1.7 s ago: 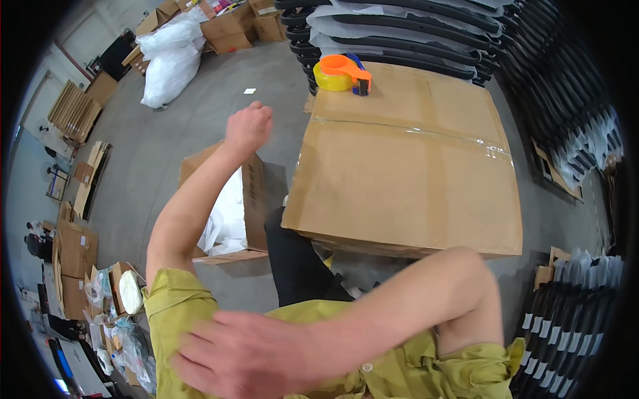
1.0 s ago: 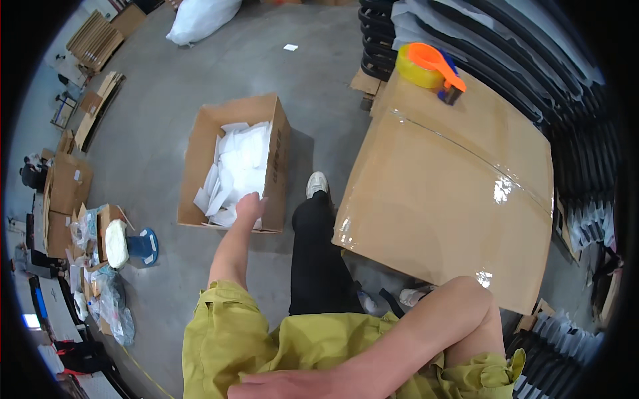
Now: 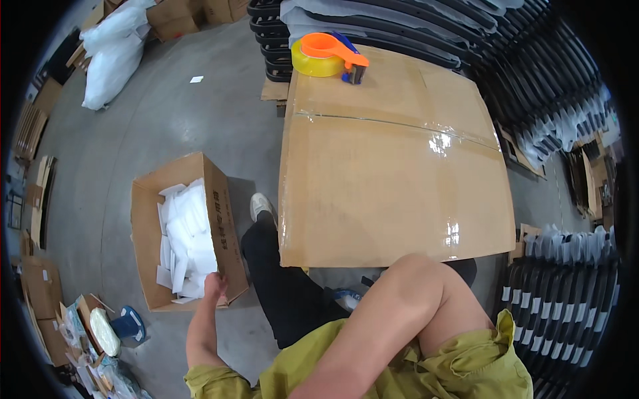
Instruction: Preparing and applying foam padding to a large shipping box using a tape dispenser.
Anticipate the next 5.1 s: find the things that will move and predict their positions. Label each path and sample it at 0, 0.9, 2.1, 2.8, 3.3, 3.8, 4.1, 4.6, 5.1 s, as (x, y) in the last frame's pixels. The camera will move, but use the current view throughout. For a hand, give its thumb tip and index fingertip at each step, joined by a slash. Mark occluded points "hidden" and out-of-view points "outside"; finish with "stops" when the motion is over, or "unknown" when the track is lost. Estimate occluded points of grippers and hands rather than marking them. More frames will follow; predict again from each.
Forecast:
open cardboard box of foam pieces: (188, 233) (184, 249) (195, 258) stops
large sealed shipping box: (391, 165) (391, 165) (391, 165) (391, 165) (391, 165) (391, 165) (391, 165) (398, 153) (376, 160)
left hand: (226, 276)/(223, 283) (234, 278)/(231, 281) outside/(297, 398) unknown
right hand: outside outside outside outside outside outside outside (508, 159)/(514, 154) (495, 185)/(498, 185)

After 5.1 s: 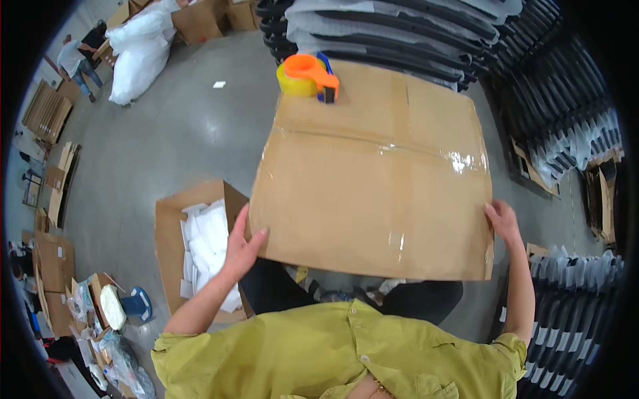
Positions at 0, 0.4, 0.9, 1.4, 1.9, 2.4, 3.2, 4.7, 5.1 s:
open cardboard box of foam pieces: (203, 249) (203, 249) (203, 249) (203, 249) (203, 249) (203, 264) (202, 284) stops
orange and blue tape dispenser: (308, 78) (308, 78) (376, 117) (425, 186) (431, 183) (430, 176) (464, 167) (480, 164) (481, 163)
stack of white foam sheets: hidden hidden hidden hidden hidden hidden hidden (225, 277) (225, 260)
left hand: (265, 231)/(250, 205) (257, 243)/(248, 223) (251, 248)/(238, 232) (339, 297)/(339, 293) (344, 313)/(343, 306) (253, 302)/(245, 297) (230, 315)/(214, 308) (237, 279)/(225, 282) (231, 266)/(228, 277)
right hand: (487, 205)/(492, 205) (349, 73)/(319, 63) (391, 143)/(387, 113) (429, 214)/(441, 190) (440, 206)/(451, 185) (435, 189)/(447, 173) (466, 187)/(471, 169) (468, 186)/(478, 169) (469, 188)/(477, 168)

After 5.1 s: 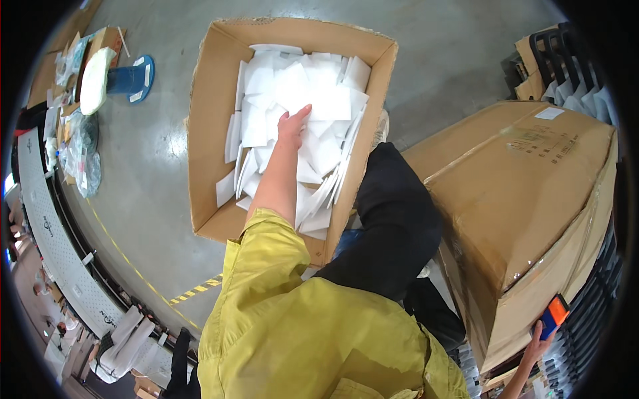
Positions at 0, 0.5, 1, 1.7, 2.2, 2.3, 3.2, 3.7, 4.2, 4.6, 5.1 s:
orange and blue tape dispenser: (554, 315) (553, 308) (556, 353) (552, 359) stops
stack of white foam sheets: (305, 95) (277, 94) (604, 299) (545, 323) (539, 322) (539, 324) (533, 324) (532, 327) (528, 308) stops
left hand: (309, 109)/(287, 114) (275, 121)/(266, 109) (537, 382)/(597, 312) (566, 321)/(605, 285) (578, 320)/(597, 269) (568, 320)/(583, 271) (518, 313)/(566, 301) (518, 324)/(576, 284) outside outside outside
right hand: (541, 324)/(552, 318) (542, 318)/(552, 314) (533, 376)/(556, 369) (515, 345)/(544, 325) (513, 338)/(551, 325) (517, 343)/(551, 332) (518, 338)/(546, 328) (512, 347)/(546, 331) (525, 334)/(534, 309) (518, 353)/(529, 348) (494, 370)/(502, 365)

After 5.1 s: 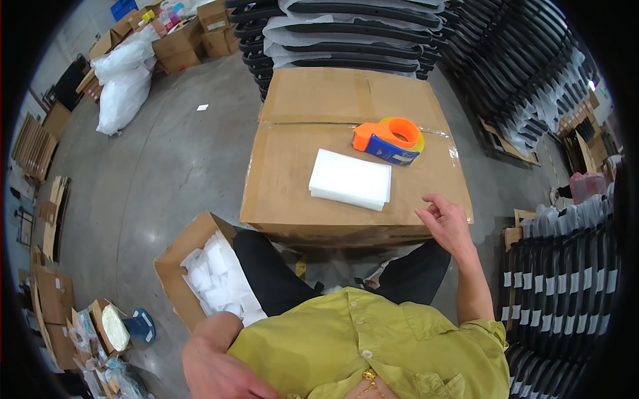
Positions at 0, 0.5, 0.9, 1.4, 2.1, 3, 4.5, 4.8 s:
orange and blue tape dispenser: (388, 141) (388, 141) (389, 138) (434, 133) (474, 251) (465, 266) (450, 282) (456, 254)
stack of white foam sheets: (350, 180) (350, 180) (350, 180) (340, 160) (337, 140) (347, 144) stops
white foam sheet: hidden hidden hidden hidden hidden (430, 163) (430, 163) (431, 195)
left hand: outside outside (336, 205)/(366, 162) (357, 170)/(345, 134) (361, 159)/(340, 124) (411, 188)/(417, 171) (435, 195)/(427, 198) (432, 175)/(427, 170)
right hand: (421, 213)/(427, 201) (414, 215)/(417, 204) (393, 155)/(399, 136) (425, 146)/(435, 143) (465, 264)/(466, 249) (457, 293)/(451, 271) (438, 315)/(439, 302) (450, 274)/(441, 271)

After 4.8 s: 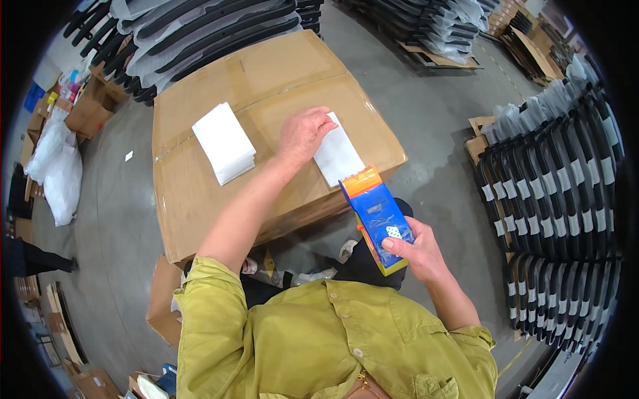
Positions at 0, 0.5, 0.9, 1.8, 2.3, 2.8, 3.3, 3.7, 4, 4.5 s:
large sealed shipping box: (272, 138) (272, 138) (272, 138) (272, 138) (272, 138) (272, 138) (272, 138) (262, 135) (265, 132) (259, 142)
orange and blue tape dispenser: (377, 219) (378, 230) (374, 250) (423, 238) (412, 189) (383, 178) (375, 180) (385, 179) (390, 177) (453, 101)
white foam sheet: (337, 152) (338, 161) (326, 172) (199, 88) (167, 92) (174, 100) (175, 91) stops
left hand: (335, 126)/(328, 124) (308, 164)/(307, 170) (342, 191)/(345, 189) (172, 135)/(162, 104) (168, 107)/(161, 97) (171, 107)/(153, 107) (159, 124)/(135, 132) (175, 149)/(171, 144) (182, 142)/(177, 137) (174, 150)/(177, 149)
right hand: (387, 240)/(384, 233) (389, 249)/(384, 235) (387, 281)/(385, 266) (449, 245)/(436, 231) (439, 198)/(433, 191) (406, 187)/(403, 178) (397, 188)/(395, 180) (406, 184)/(402, 178) (416, 182)/(412, 174) (447, 114)/(464, 110)

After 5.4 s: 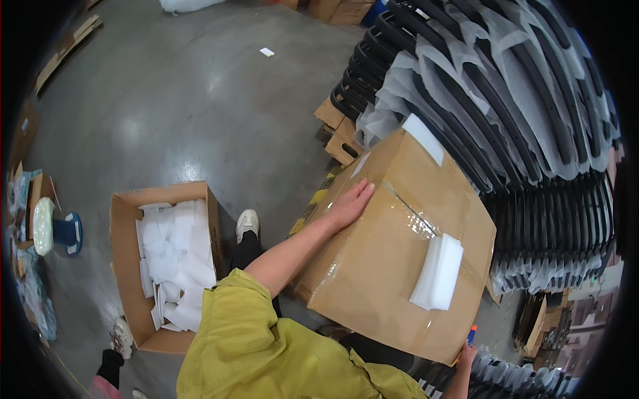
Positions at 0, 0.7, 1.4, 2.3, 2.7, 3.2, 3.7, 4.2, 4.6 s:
orange and blue tape dispenser: (470, 337) (473, 343) (440, 388) outside (402, 393) (400, 390) (400, 391) (409, 398) (419, 384)
stack of white foam sheets: (437, 271) (437, 271) (426, 219) (436, 235) stops
white foam sheet: hidden hidden hidden (438, 328) (435, 331) (435, 331) (435, 331) (435, 331) (424, 321)
left hand: (372, 186)/(363, 180) (375, 190)/(365, 178) (411, 258)/(433, 233) (414, 349)/(420, 340) (430, 375)/(424, 372) (421, 370)/(413, 369) (414, 362)/(410, 359) (447, 329)/(442, 323) (439, 307)/(439, 299)
right hand: (465, 338)/(462, 343) (467, 342)/(464, 349) (439, 388)/(436, 388) outside outside outside outside outside outside/(408, 390)

